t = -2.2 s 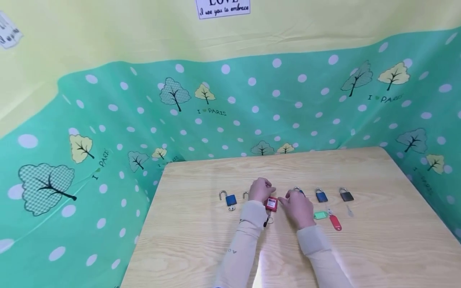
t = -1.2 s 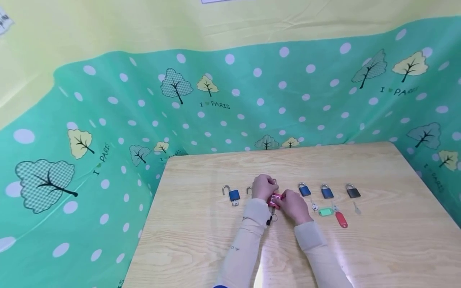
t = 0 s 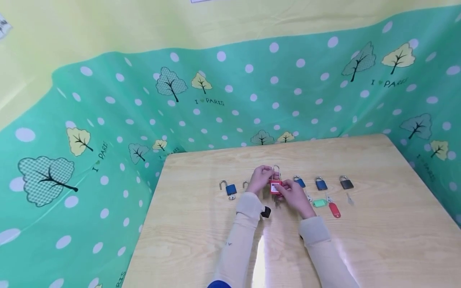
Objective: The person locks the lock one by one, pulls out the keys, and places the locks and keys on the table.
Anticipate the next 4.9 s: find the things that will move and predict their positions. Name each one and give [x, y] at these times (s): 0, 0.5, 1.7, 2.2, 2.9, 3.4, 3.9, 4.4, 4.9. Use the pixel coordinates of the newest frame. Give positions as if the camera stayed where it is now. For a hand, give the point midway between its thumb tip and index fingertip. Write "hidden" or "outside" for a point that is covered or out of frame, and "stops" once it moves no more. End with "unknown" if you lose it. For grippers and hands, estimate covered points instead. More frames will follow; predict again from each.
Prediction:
red padlock: [276, 186] [274, 187] [275, 181] [274, 176] [275, 174] [272, 174] [278, 181] [280, 183] [281, 184]
silver key with ring: [277, 198] [276, 200] [278, 192] [278, 185] [282, 186] [285, 194] [285, 196] stops
right hand: [276, 187] [275, 188] [276, 178] [276, 183] [281, 190] [287, 193] [287, 198] [288, 202] [290, 196]

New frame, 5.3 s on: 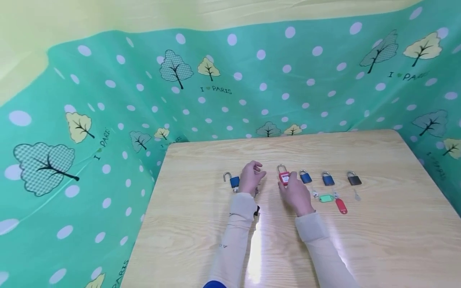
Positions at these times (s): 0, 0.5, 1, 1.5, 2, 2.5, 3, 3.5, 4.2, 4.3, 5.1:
small brass padlock: [254, 181] [253, 183] [255, 183] [254, 183] [255, 183] [259, 181] [263, 176] [263, 174] [263, 173] [263, 173] [268, 169]
small bunch of keys: hidden [256, 193] [254, 195] [254, 195] [257, 192] [260, 188] [263, 185] [263, 183] [263, 186] [262, 186] hidden
left hand: [262, 169] [253, 177] [254, 176] [254, 176] [253, 174] [255, 173] [260, 168] [261, 165] [262, 162] [261, 163] [265, 162]
right hand: [285, 181] [259, 184] [256, 185] [255, 188] [256, 187] [258, 183] [264, 178] [261, 182] [260, 177] [260, 178] [264, 173]

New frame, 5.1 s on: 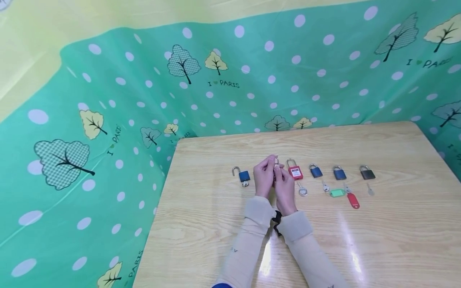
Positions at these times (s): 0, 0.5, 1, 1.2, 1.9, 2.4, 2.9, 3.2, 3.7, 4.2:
left hand: [274, 157] [276, 158] [273, 160] [272, 162] [265, 167] [269, 167] [270, 168] [271, 167] [271, 167] [272, 172]
right hand: [273, 168] [274, 168] [272, 171] [272, 175] [273, 176] [273, 174] [274, 174] [274, 171] [277, 173] [279, 175]

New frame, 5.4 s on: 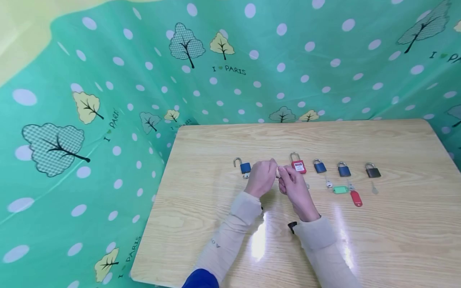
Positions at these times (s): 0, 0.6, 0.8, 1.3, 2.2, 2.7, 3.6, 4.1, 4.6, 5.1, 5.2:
small brass padlock: [277, 172] [279, 164] [280, 165] [283, 165] [270, 161] [269, 164] stops
small bunch of keys: hidden [282, 172] [283, 171] [286, 171] [281, 176] [278, 176] [278, 181] [279, 179] stops
left hand: [271, 167] [276, 160] [280, 161] [281, 159] [270, 159] [270, 162] [267, 158] [245, 159] [250, 169] stops
right hand: [278, 172] [280, 172] [281, 172] [284, 174] [280, 178] [278, 178] [279, 176] [269, 174] [251, 179] [249, 181] [247, 182]

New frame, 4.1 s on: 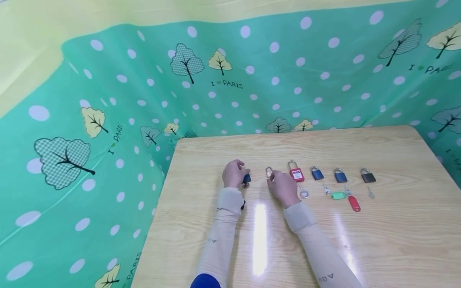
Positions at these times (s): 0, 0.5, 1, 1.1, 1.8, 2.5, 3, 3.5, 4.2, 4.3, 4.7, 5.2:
blue padlock: [246, 178] [246, 176] [246, 178] [245, 178] [250, 176] [256, 176] [257, 173] [261, 171] [257, 169] [256, 169] [252, 171] [249, 174]
silver round-headed key: [246, 186] hidden hidden hidden [250, 185] [257, 184] [258, 182] [260, 181] [256, 179] stops
left hand: [244, 168] [250, 177] [250, 179] [250, 179] [247, 168] [248, 165] [254, 161] [257, 160] [257, 156] [256, 156] [250, 160] [246, 168]
right hand: [268, 182] [251, 187] [249, 189] [247, 190] [249, 184] [253, 185] [253, 183] [257, 180] [254, 179] [253, 179] [250, 180] [249, 183]

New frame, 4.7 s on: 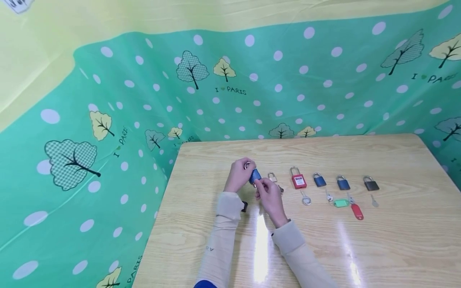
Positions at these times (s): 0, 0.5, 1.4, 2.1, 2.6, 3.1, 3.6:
right hand: [252, 184] [251, 188] [258, 184] [256, 187] [257, 190] [256, 198] [255, 196]

